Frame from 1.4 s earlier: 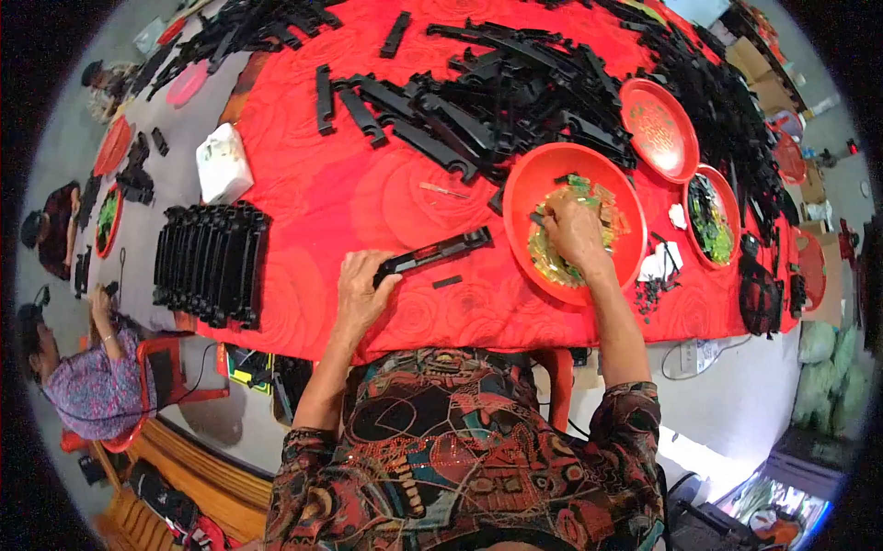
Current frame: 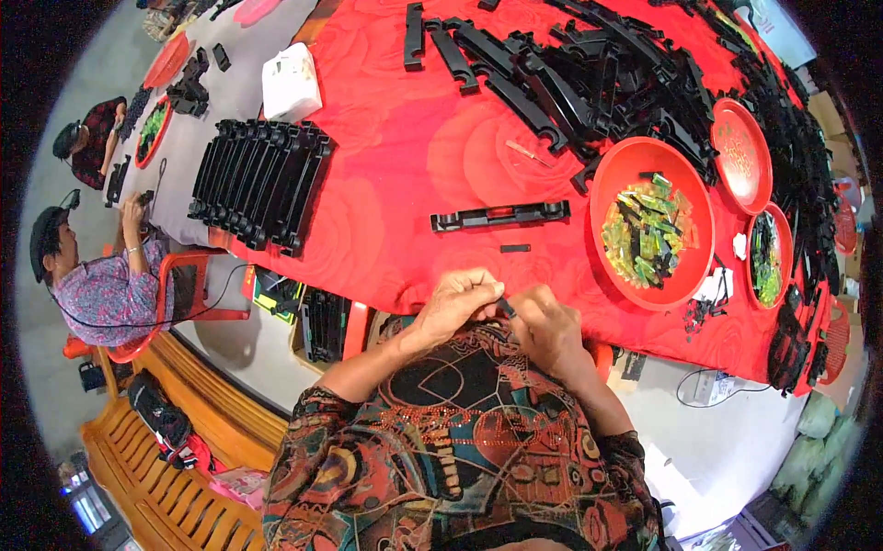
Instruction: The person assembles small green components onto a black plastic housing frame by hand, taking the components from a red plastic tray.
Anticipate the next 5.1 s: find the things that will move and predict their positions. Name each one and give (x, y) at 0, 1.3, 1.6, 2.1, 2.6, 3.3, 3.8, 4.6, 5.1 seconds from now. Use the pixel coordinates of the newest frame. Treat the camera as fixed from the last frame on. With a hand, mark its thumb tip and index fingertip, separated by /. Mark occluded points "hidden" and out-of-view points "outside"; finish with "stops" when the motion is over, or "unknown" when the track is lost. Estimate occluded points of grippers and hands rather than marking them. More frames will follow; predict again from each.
small black strip: (506, 307) (519, 266) stops
left hand: (500, 283)/(497, 301) (457, 236)/(460, 209) (460, 235)/(462, 209) (472, 246)/(472, 216) (491, 256)/(488, 232) (474, 243)/(484, 229) stops
right hand: (514, 316)/(514, 304) (645, 216)/(645, 216) (618, 207)/(620, 211) (611, 201)/(620, 190) (527, 229)/(531, 224) (514, 227)/(518, 225) (513, 238)/(516, 228) (565, 217)/(548, 209) (538, 199)/(516, 204)

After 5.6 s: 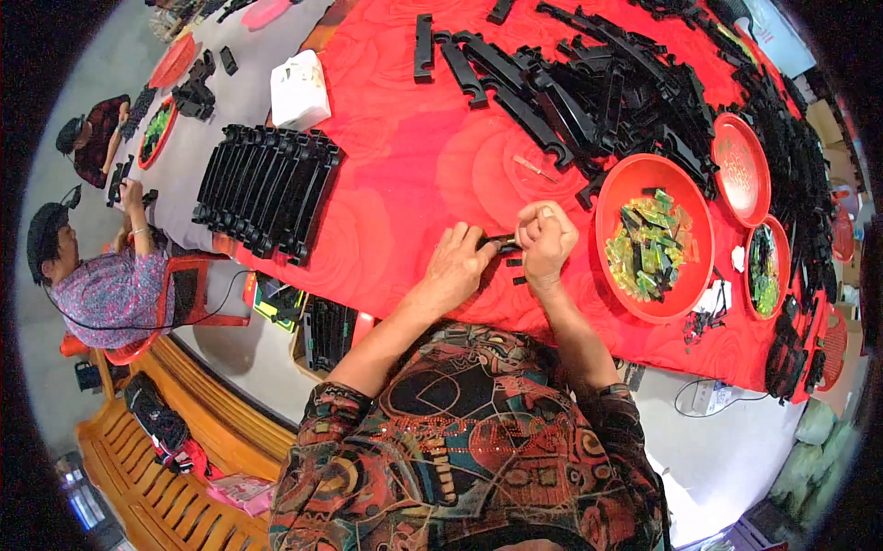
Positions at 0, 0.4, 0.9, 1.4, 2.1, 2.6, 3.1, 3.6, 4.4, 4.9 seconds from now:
small black strip: (520, 281) (520, 281) (524, 279) (510, 286) (523, 270) (500, 237) (499, 239) (505, 240) (507, 241) (512, 238)
left hand: (481, 260)/(493, 245) (483, 260)/(496, 244) (507, 286)/(510, 275) (501, 280)/(502, 277) (462, 258)/(457, 239) (465, 238)/(461, 229) (475, 242)/(469, 234) (491, 241)/(478, 235) (489, 238)/(490, 231) (495, 240)/(490, 233)
right hand: (544, 209)/(523, 218) (551, 219)/(528, 228) (527, 283)/(537, 274) (521, 291)/(526, 285) (536, 270)/(537, 272) (518, 234)/(531, 240) (515, 235)/(531, 241) (518, 237)/(530, 244) (523, 237)/(531, 243) (537, 243)/(537, 237)

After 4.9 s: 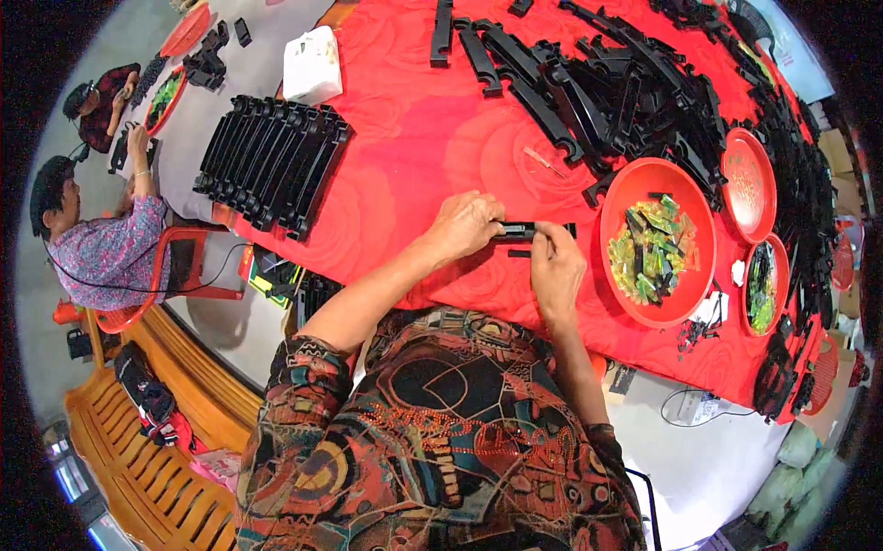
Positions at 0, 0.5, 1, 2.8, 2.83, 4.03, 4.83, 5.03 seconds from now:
black plastic housing frame: (510, 230) (514, 231) (513, 229) (493, 221) (491, 222) (472, 180) (487, 241) (487, 243)
small thin metal tool: hidden hidden hidden (579, 271) (579, 273) (551, 237) hidden hidden
left hand: (497, 228)/(493, 221) (507, 230)/(499, 221) (507, 229)/(496, 220) (486, 223)/(502, 217) (481, 221)/(499, 218) (494, 220)/(473, 198) (461, 258)/(484, 244) (468, 260)/(481, 248)
right hand: (539, 235)/(539, 229) (523, 254)/(526, 229) (587, 198)/(575, 189) (623, 234)/(611, 223) (625, 240)/(613, 229) (551, 245)/(560, 241) (557, 217)/(547, 205) (554, 216)/(544, 206)

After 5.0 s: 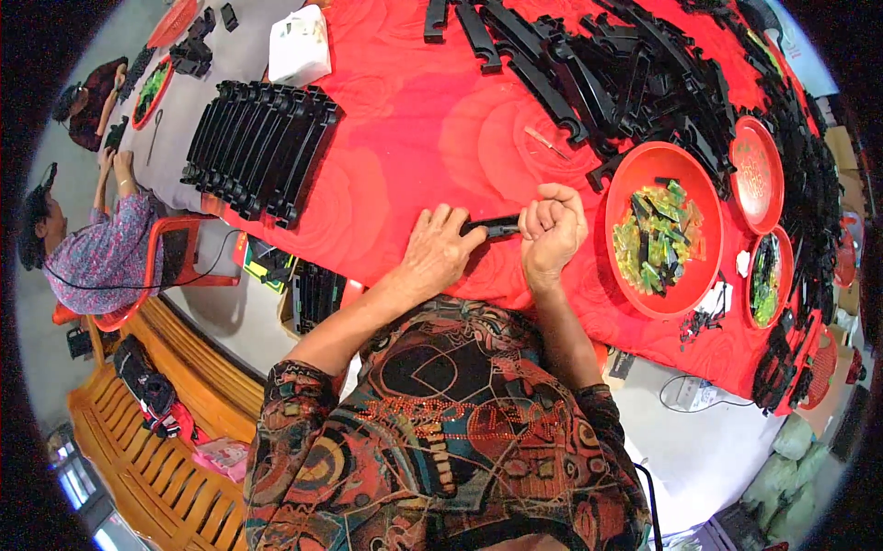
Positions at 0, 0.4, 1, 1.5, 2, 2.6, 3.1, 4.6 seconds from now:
black plastic housing frame: (486, 227) (485, 230) (484, 229) (387, 158) (294, 146) (299, 159) stops
black plastic housing frame: (436, 17) (436, 17) (436, 17) (436, 17) (436, 17) (436, 17) outside (516, 147)
small thin metal tool: hidden hidden hidden (535, 242) (535, 259) (535, 279) (545, 297) hidden
left hand: (465, 245)/(479, 231) (472, 244)/(483, 231) (478, 240)/(486, 228) (381, 180)/(382, 165) (294, 173)/(287, 163) (388, 100)/(376, 85) (421, 26)/(411, 18) (505, 126)/(488, 132)
right hand: (557, 200)/(546, 189) (553, 201)/(541, 195) (542, 183)/(532, 180) (568, 210)/(559, 201) (543, 229)/(532, 223) (522, 249)/(514, 245) (532, 273)/(526, 267) outside

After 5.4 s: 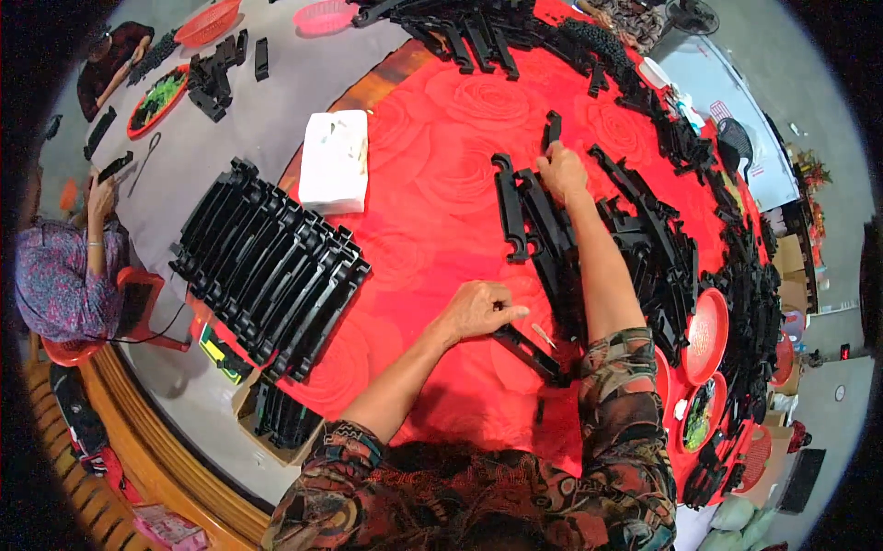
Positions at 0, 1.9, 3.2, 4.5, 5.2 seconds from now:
black plastic housing frame: (521, 346) hidden (515, 405) (518, 408) (510, 413)
black plastic housing frame: (550, 139) (502, 276) stops
small green translucent component: hidden hidden hidden (614, 369) (499, 398)
right hand: (538, 158)/(550, 155) (594, 427)/(600, 422) (590, 374)/(594, 372) (592, 391)/(597, 388) (511, 401)/(516, 402)

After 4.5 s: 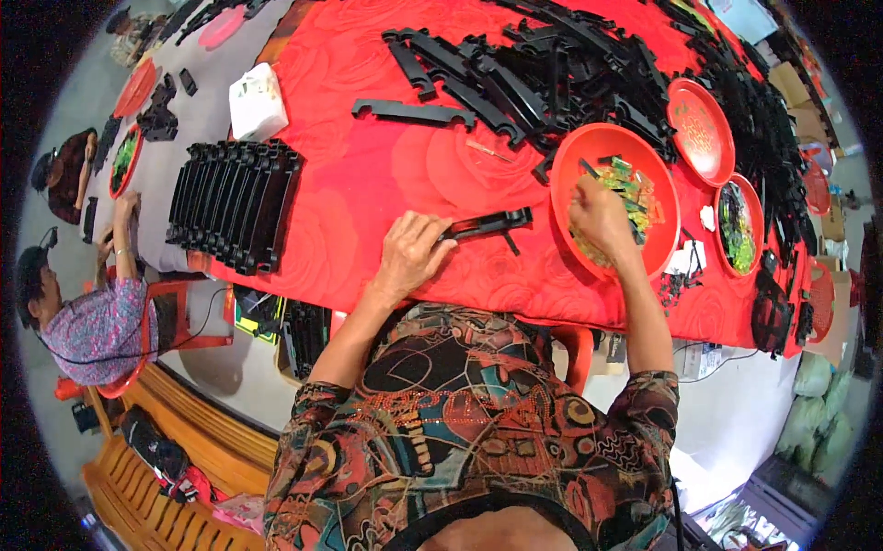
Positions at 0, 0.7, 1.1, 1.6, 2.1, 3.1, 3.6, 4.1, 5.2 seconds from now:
black plastic housing frame: (473, 226) (472, 236) (473, 236) (473, 234) (471, 234) (470, 243) (469, 243) (469, 243) (455, 242)
small green translucent component: (589, 169) (467, 233) (468, 234) (471, 232) (469, 231) hidden hidden hidden hidden
small thin metal tool: hidden (501, 242) (501, 242) (499, 244) hidden hidden hidden hidden (558, 289)
left hand: (452, 242)/(447, 220) (447, 258)/(441, 231) (448, 256)/(455, 238) (448, 254)/(458, 236) (452, 253)/(450, 231) (450, 245)/(444, 240) (451, 245)/(444, 240) (452, 245)/(445, 240) (497, 239)/(500, 231)
right hand: (575, 201)/(580, 197) (481, 232)/(487, 232) (481, 232)/(487, 232) (486, 232)/(488, 225) (473, 234)/(485, 229) (479, 237)/(482, 237) (483, 251)/(479, 238) (482, 259)/(472, 240) (545, 262)/(540, 256)

